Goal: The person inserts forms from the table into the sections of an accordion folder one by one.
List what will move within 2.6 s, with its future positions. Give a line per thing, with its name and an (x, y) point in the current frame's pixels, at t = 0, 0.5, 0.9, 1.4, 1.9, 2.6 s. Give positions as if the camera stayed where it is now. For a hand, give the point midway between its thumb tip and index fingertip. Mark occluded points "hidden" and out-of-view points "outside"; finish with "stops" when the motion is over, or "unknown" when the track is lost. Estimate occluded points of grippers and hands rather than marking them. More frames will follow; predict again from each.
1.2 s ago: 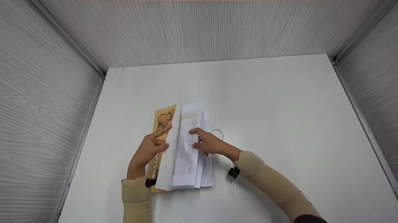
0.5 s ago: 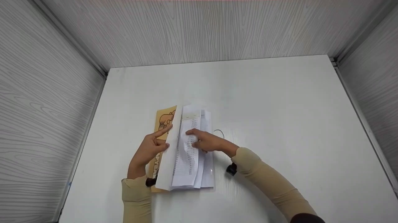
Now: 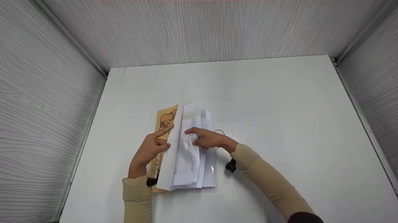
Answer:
yellow capybara accordion folder: (170, 148) (170, 148) (172, 148) (175, 147) (178, 147) (180, 149)
white printed paper form: (185, 149) (185, 149) (188, 149) (195, 150) (195, 150) hidden
left hand: (169, 132) (169, 133) (173, 133) (180, 135) (190, 138) (203, 144)
right hand: (187, 135) (186, 134) (197, 130) (208, 137) (210, 142) (210, 144)

